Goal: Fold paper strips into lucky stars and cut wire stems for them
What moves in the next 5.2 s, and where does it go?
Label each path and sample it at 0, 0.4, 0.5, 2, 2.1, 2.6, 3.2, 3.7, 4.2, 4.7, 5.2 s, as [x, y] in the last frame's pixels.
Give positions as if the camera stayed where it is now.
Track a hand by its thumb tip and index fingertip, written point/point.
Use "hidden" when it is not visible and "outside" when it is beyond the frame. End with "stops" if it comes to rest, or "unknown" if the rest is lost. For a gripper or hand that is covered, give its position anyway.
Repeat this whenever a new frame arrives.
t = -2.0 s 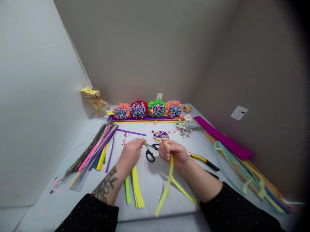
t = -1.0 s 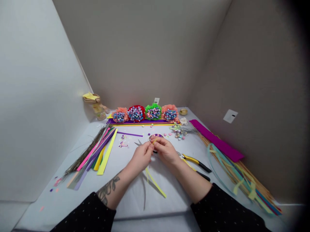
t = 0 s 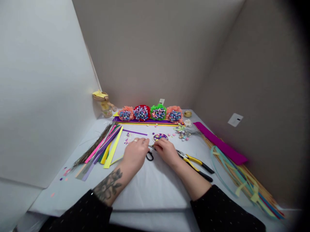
single yellow paper strip: [151, 148] hidden hidden [152, 140] [152, 140] [151, 140] [154, 141] [157, 152] [149, 145] [152, 159] [147, 162]
left hand: [142, 149]/[142, 143] [146, 146]/[147, 147] [146, 147]/[146, 148] [152, 141]/[151, 142] [152, 141]/[151, 141] [152, 142]/[151, 141] [152, 142]/[152, 146] [151, 143]/[153, 145] [144, 136]/[144, 140] [147, 143]/[145, 146] [147, 145]/[146, 148]
right hand: [156, 145]/[154, 148] [158, 145]/[155, 142] [157, 145]/[153, 143] [154, 144]/[155, 145] [154, 144]/[154, 146] [152, 143]/[153, 145] [153, 143]/[155, 146] [153, 144]/[155, 146] [148, 146]/[149, 150] [152, 149]/[149, 147] [148, 156]/[143, 160]

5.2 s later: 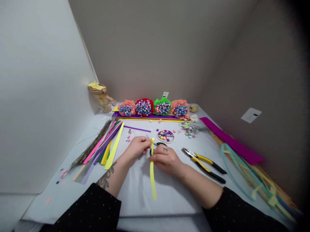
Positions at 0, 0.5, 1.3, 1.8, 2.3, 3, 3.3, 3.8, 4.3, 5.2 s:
single yellow paper strip: [152, 164] [152, 148] [160, 146] [164, 146] [155, 130] [159, 143] [164, 142] [165, 138] [170, 143] [160, 136]
left hand: [151, 144]/[150, 148] [147, 138]/[148, 142] [156, 144]/[158, 148] [159, 151]/[161, 155] [155, 144]/[153, 147] [155, 143]/[158, 146] [158, 147]/[160, 149] [155, 146]/[156, 150] [155, 146]/[158, 151] [156, 143]/[157, 147]
right hand: [154, 158]/[149, 162] [152, 154]/[156, 157] [160, 141]/[163, 146] [172, 133]/[166, 133] [161, 143]/[161, 140] [157, 147]/[161, 149] [163, 139]/[164, 143] [160, 145]/[158, 144] [159, 148]/[161, 149] [159, 144]/[162, 148]

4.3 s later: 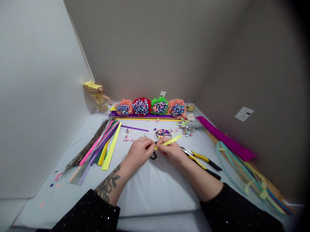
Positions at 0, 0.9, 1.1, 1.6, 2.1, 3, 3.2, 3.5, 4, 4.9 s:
single yellow paper strip: [168, 142] [158, 135] [158, 135] [155, 137] [154, 135] [152, 139] [152, 139] [152, 139] [155, 136] [154, 136]

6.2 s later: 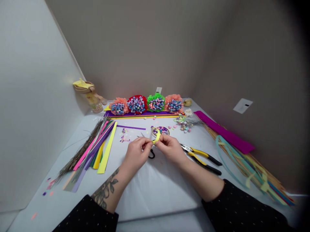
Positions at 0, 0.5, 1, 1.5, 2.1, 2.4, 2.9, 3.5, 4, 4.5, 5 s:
single yellow paper strip: [158, 135] [157, 134] [153, 134] [157, 139] [155, 138] [153, 138] [152, 138] [147, 135] [142, 142] [137, 147] [139, 144]
left hand: [151, 144]/[152, 146] [152, 145]/[153, 148] [149, 144]/[152, 147] [153, 148]/[154, 153] [152, 145]/[152, 149] [152, 144]/[152, 149] [152, 145]/[153, 149] [152, 144]/[153, 145] [157, 146]/[157, 136] [155, 145]/[156, 139] [155, 144]/[155, 139]
right hand: [156, 143]/[161, 146] [156, 144]/[160, 148] [154, 144]/[157, 147] [156, 141]/[161, 144] [155, 142]/[158, 145] [153, 145]/[156, 147] [157, 144]/[157, 144] [156, 143]/[158, 144] [159, 139]/[160, 140] [156, 142]/[158, 144] [156, 142]/[159, 145]

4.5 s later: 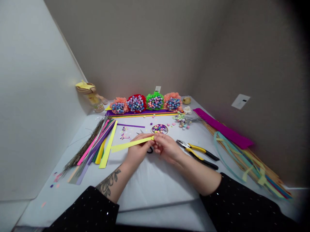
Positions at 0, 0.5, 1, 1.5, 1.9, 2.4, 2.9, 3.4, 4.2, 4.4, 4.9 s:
single yellow paper strip: [136, 142] [137, 140] [134, 140] [135, 139] [136, 139] [134, 140] [134, 140] [135, 142] [164, 150] [154, 140] [154, 140]
left hand: [152, 140]/[154, 135] [152, 139]/[153, 135] [152, 139]/[150, 135] [153, 140]/[149, 132] [153, 139]/[148, 133] [151, 139]/[147, 133] [151, 138]/[148, 134] [152, 141]/[149, 134] [150, 138]/[145, 135] [150, 139]/[149, 136] [151, 141]/[155, 138]

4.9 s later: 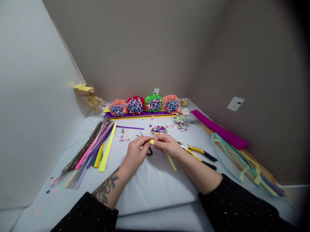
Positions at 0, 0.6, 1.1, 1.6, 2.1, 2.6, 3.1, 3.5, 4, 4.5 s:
single yellow paper strip: [154, 142] [152, 142] [153, 139] [144, 130] [139, 134] [138, 135] [138, 135] [139, 135] [139, 144] [163, 153]
left hand: [151, 143]/[155, 140] [152, 142]/[151, 145] [153, 141]/[152, 144] [152, 142]/[151, 144] [149, 139]/[147, 145] [149, 139]/[146, 144] [149, 139]/[146, 145] [151, 140]/[149, 147] stops
right hand: [152, 143]/[156, 146] [155, 142]/[156, 145] [155, 140]/[157, 140] [155, 140]/[155, 142] [153, 142]/[153, 141] [154, 142]/[151, 141] [153, 143]/[150, 142] [153, 142]/[156, 145] [154, 143]/[158, 145] [152, 141]/[155, 147]

